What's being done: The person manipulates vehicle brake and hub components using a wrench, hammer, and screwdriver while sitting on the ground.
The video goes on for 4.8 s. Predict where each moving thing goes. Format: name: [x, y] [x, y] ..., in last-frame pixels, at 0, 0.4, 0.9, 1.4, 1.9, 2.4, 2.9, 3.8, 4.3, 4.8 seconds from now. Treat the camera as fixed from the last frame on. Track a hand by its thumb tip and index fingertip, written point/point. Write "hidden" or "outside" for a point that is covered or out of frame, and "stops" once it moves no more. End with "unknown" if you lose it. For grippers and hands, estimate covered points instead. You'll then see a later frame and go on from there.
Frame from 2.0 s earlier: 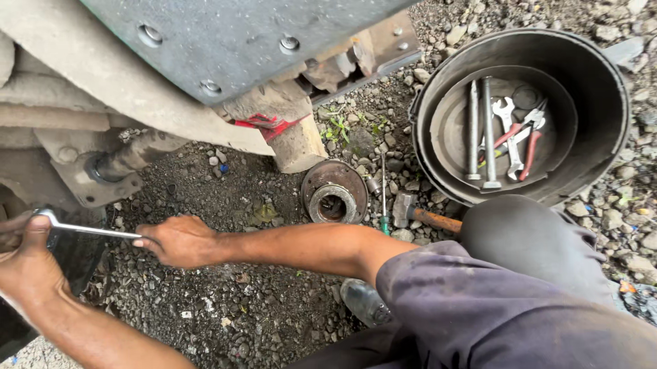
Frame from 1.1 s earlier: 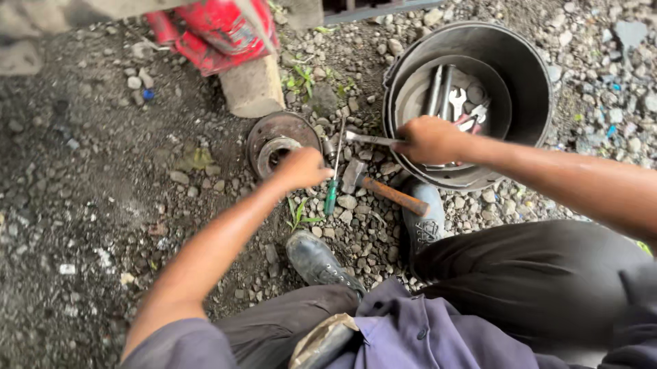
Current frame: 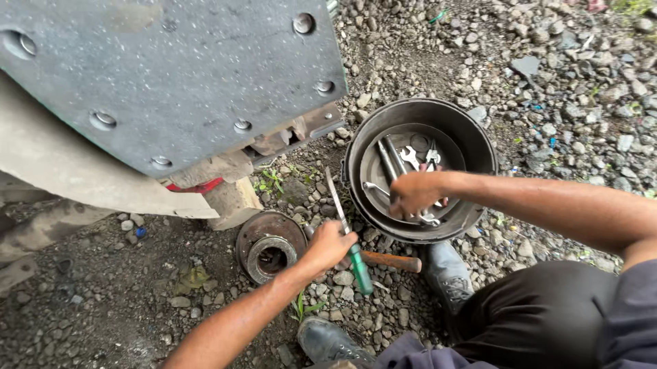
silver offset ring wrench: [398, 202] [399, 216] [400, 233] stops
green-handled screwdriver: [346, 228] [383, 220] [327, 213] [309, 185] [308, 181] [311, 184] [311, 169] [313, 169] [314, 168] [313, 160]
left hand: [352, 236]/[348, 241] [386, 231]/[377, 235] [335, 208]/[326, 208] [308, 194]/[307, 191] [304, 187]/[312, 181] [304, 187]/[314, 184] [284, 175]/[291, 170] [279, 151]/[287, 163] [281, 147]/[285, 155] [284, 133]/[289, 142]
right hand: [394, 217]/[400, 212] [389, 287]/[388, 281] [338, 241]/[339, 246] [310, 198]/[314, 214] [304, 193]/[312, 209] [306, 194]/[316, 209] [303, 188]/[325, 190] [311, 188]/[326, 191] [309, 184]/[324, 188] [310, 177]/[321, 183]

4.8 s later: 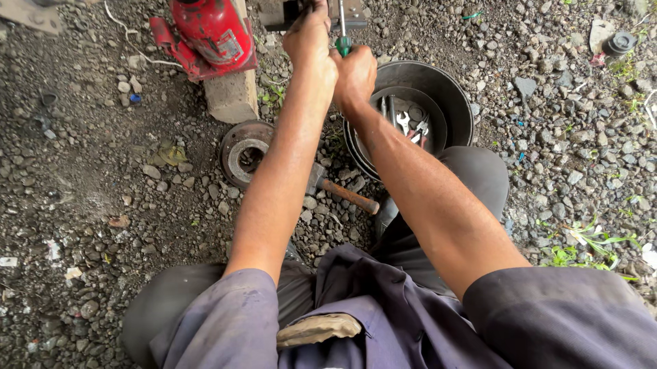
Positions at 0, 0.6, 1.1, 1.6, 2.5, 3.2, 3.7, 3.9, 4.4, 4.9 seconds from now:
green-handled screwdriver: [343, 31] [337, 34] [341, 25] [327, 22] [336, 57] [379, 40] [375, 18] [373, 8] outside outside
dark worn brake roller: hidden hidden hidden [297, 51] [292, 49] [298, 65] hidden hidden hidden hidden
left hand: [322, 0]/[324, 11] [310, 5]/[310, 24] [302, 7]/[304, 17] [286, 40]/[295, 42] [277, 33]/[287, 44] [291, 56]/[302, 65] [314, 148]/[305, 146] [303, 153]/[298, 151] [304, 147]/[301, 144] [310, 154]/[303, 146]
right hand: [332, 53]/[338, 67] [323, 50]/[336, 64] [330, 46]/[343, 53] [316, 47]/[321, 60] [316, 75]/[315, 89] outside/[374, 18] unknown

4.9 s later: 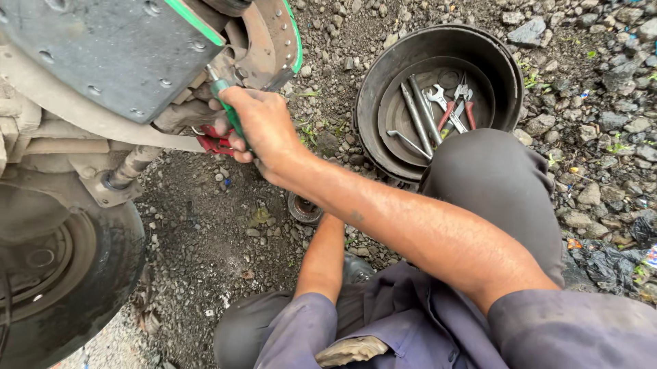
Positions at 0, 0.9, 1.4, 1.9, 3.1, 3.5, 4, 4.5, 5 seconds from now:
green-handled screwdriver: [218, 86] [219, 80] [230, 75] [224, 77] [195, 95] [199, 92] [198, 91] [202, 95] [206, 103]
shiny steel brake roller: hidden [323, 109] [221, 120] [202, 108] hidden hidden hidden hidden hidden
left hand: [348, 177]/[340, 172] [327, 115]/[328, 102] [226, 128]/[203, 118] [198, 116]/[189, 103] [249, 153]/[230, 114] [247, 142]/[234, 113] [244, 135]/[239, 123] [244, 127]/[231, 123] [255, 146]/[248, 137]
right hand: [223, 94]/[215, 109] [233, 81]/[222, 104] [249, 75]/[240, 80] [233, 68]/[226, 81] [206, 76]/[196, 99] [205, 73]/[202, 96] [217, 66]/[224, 78] [214, 89]/[228, 97] [200, 106]/[221, 107]

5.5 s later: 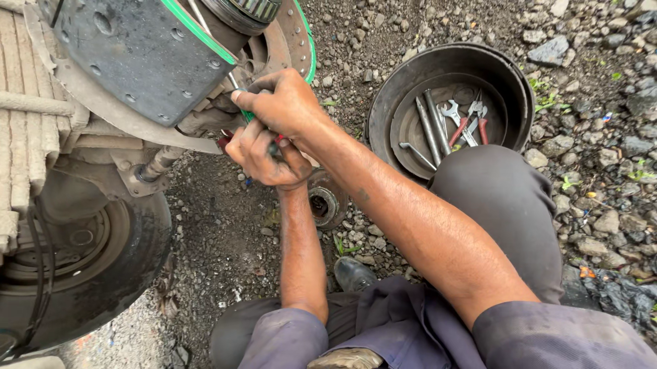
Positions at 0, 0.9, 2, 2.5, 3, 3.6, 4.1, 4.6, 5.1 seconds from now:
green-handled screwdriver: [236, 87] [233, 88] [250, 109] [257, 113] [265, 116] [231, 82] [251, 73] [223, 72] [221, 67]
left hand: [282, 136]/[271, 128] [272, 130]/[259, 124] [262, 125]/[254, 112] unknown
right hand: [236, 97]/[248, 100] [232, 99]/[245, 108] [249, 92]/[252, 101] unknown

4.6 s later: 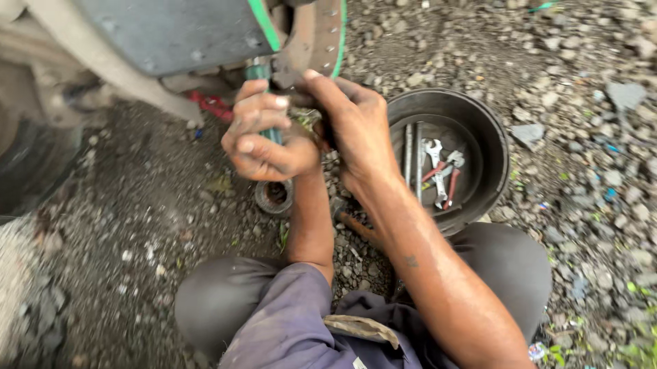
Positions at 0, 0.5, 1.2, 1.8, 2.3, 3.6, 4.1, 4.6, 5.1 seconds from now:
green-handled screwdriver: [258, 70] [262, 67] [287, 51] [279, 66] [279, 80] [291, 35] [300, 30] outside [326, 79]
shiny steel brake roller: hidden [364, 87] [322, 11] [303, 5] hidden hidden hidden hidden hidden
left hand: [242, 152]/[253, 115] [264, 183]/[269, 138] [286, 176]/[290, 127] [295, 146]/[297, 147] [303, 151]/[303, 164] [303, 130]/[311, 128] [296, 148]/[313, 116] [312, 86]/[316, 73] [356, 188]/[353, 145]
right hand: [315, 81]/[302, 92] [381, 65]/[355, 76] [323, 19]/[314, 1] [306, 19]/outside [301, 35]/outside [290, 57]/[298, 10] [297, 58]/outside [363, 42]/[348, 77] [340, 87]/[336, 109]

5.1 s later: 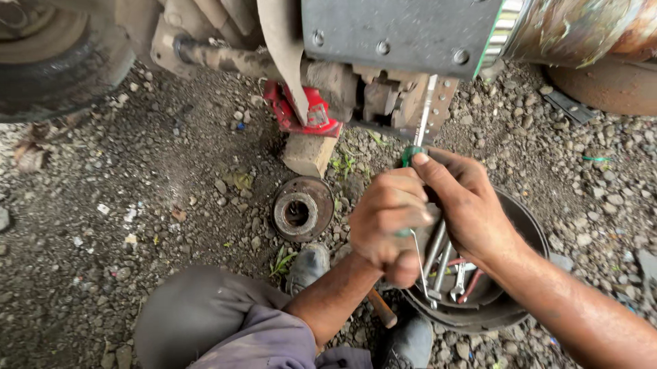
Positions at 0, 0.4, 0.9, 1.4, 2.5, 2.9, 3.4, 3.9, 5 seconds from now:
green-handled screwdriver: [417, 149] [410, 190] [400, 194] [344, 115] [259, 139] [249, 136] [274, 137] [280, 140] [283, 138]
wooden-handled hammer: [376, 302] [376, 302] [371, 271] [364, 264] [446, 161] [470, 178] [460, 181] [460, 174] [460, 158]
left hand: [414, 249]/[421, 211] [369, 178]/[385, 183] [405, 206]/[394, 213] [363, 138]/[376, 147] [290, 166]/[322, 163] [282, 162]/[310, 164] [306, 154]/[331, 163] [309, 150]/[334, 159] [309, 148]/[332, 161]
right hand: [419, 158]/[404, 171] [399, 207]/[402, 205] [373, 290]/[377, 268] [351, 268]/[358, 277] [432, 160]/[421, 170] [457, 166]/[446, 179] [441, 166]/[439, 180] [424, 163]/[431, 169] [420, 158]/[430, 159]

